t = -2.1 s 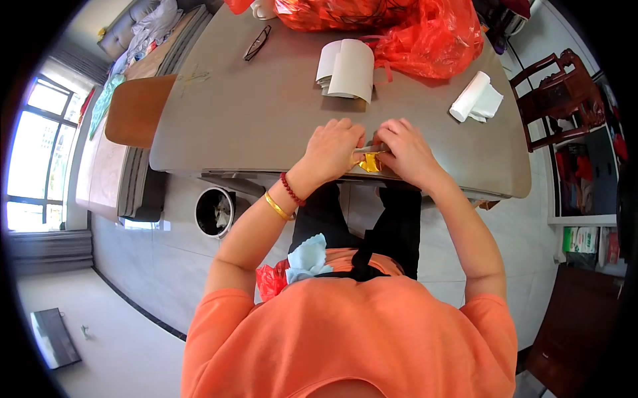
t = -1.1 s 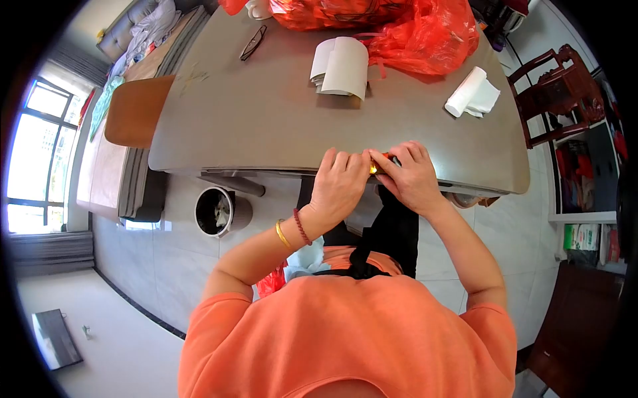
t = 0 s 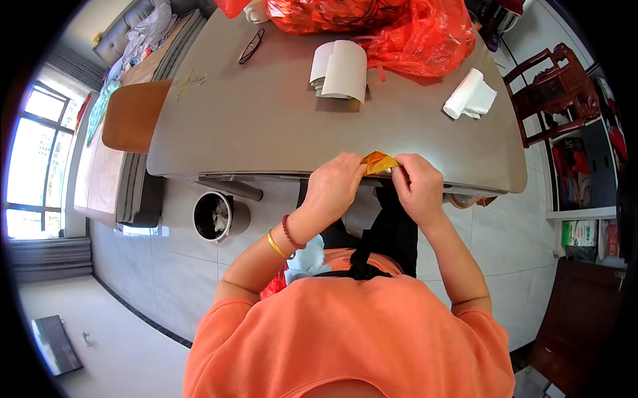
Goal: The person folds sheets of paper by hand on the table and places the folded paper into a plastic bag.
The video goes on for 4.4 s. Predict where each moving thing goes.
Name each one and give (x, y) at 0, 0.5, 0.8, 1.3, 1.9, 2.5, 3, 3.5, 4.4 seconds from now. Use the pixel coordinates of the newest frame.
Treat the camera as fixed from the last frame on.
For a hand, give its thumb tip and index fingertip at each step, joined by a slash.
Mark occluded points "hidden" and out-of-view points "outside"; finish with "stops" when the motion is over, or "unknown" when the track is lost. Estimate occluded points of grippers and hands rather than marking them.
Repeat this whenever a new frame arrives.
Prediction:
folded gold foil paper: (378, 163) (371, 165) (373, 168) (370, 173) (365, 169) outside hidden hidden hidden
gold foil paper sheet with white back: (345, 70) (345, 70) (345, 70) (345, 70) (345, 70) (345, 70) (345, 71) (344, 70) (354, 154)
left hand: (367, 172)/(358, 164) (356, 166)/(358, 147) (348, 170)/(361, 150) (350, 174)/(364, 158) (344, 162)/(354, 148) (273, 122)/(275, 108) (271, 125)/(276, 115) (276, 126)/(277, 115) (334, 161)/(336, 144)
right hand: (392, 168)/(397, 164) (385, 175)/(392, 180) (385, 176)/(392, 181) (384, 169)/(390, 178) (379, 163)/(390, 182) outside (348, 102)/(344, 66) (355, 95)/(352, 87) (369, 154)/(375, 150)

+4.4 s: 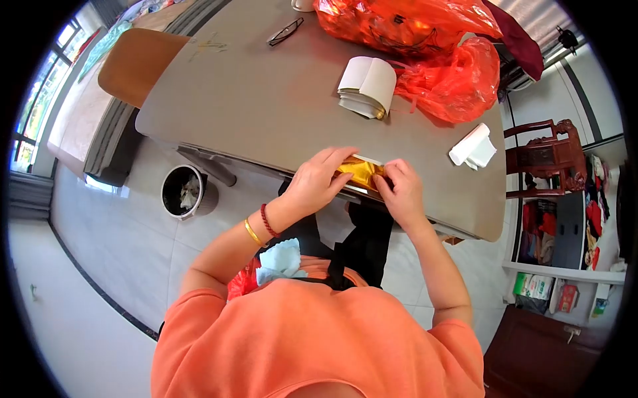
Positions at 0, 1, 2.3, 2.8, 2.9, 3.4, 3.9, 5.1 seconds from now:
left hand: (347, 175)/(354, 160) (353, 187)/(367, 175) (345, 200)/(366, 186) (348, 199)/(368, 187) (349, 200)/(370, 187) (349, 201)/(368, 189) (365, 202)/(384, 189) (336, 191)/(351, 172)
right hand: (377, 177)/(384, 174) (391, 182)/(387, 174) (387, 180)/(378, 170) (392, 178)/(381, 166) (395, 178)/(382, 166) (393, 178)/(383, 165) (405, 186)/(400, 172) (380, 203)/(381, 184)

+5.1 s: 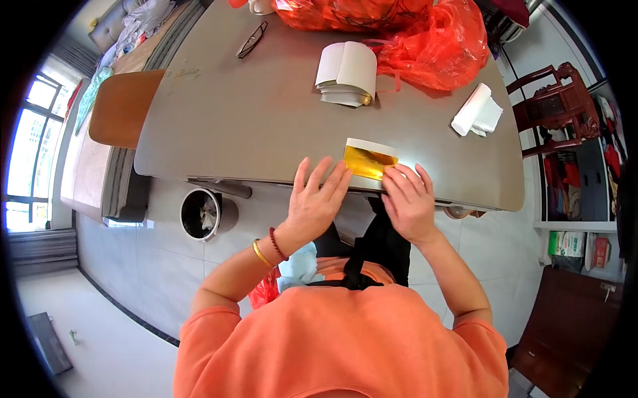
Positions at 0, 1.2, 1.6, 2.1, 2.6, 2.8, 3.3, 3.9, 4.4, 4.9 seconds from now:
gold foil paper sheet with white back: (369, 161) (380, 173) (386, 170) (370, 170) (373, 169) stops
left hand: (336, 192)/(346, 170) (330, 197)/(334, 172) (372, 199)/(376, 183) (358, 192)/(361, 177) (363, 189)/(366, 168) (362, 189)/(364, 170) (363, 186)/(364, 170) (364, 192)/(366, 174) (366, 188)/(366, 171) (367, 180)/(364, 166)
right hand: (385, 196)/(381, 176) (390, 197)/(388, 189) (388, 197)/(380, 193) (385, 192)/(384, 173) (386, 191)/(388, 170) stops

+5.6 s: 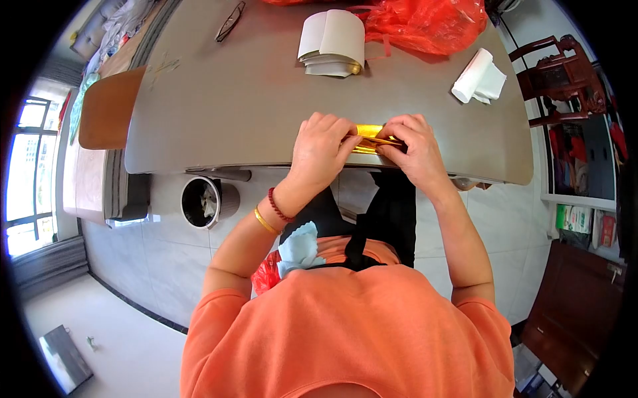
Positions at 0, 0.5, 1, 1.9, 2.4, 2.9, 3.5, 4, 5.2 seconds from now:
gold foil paper sheet with white back: (370, 139) (371, 136) (372, 132) (367, 133) (364, 134) (362, 136) (387, 156) (372, 144) (353, 144)
left hand: (355, 139)/(350, 133) (353, 133)/(347, 127) (374, 167)/(374, 132) (350, 171)/(352, 130) (359, 175)/(355, 130) (332, 182)/(330, 143) (378, 160)/(387, 120) (354, 148)/(370, 132) (339, 174)/(366, 158)
right hand: (381, 149)/(384, 137) (387, 135)/(400, 135) (387, 135)/(400, 132) (390, 172)/(387, 133) (388, 168)/(386, 133) (383, 169)/(386, 137) (385, 186)/(389, 172) (383, 169)/(380, 154) (377, 149)/(382, 146)

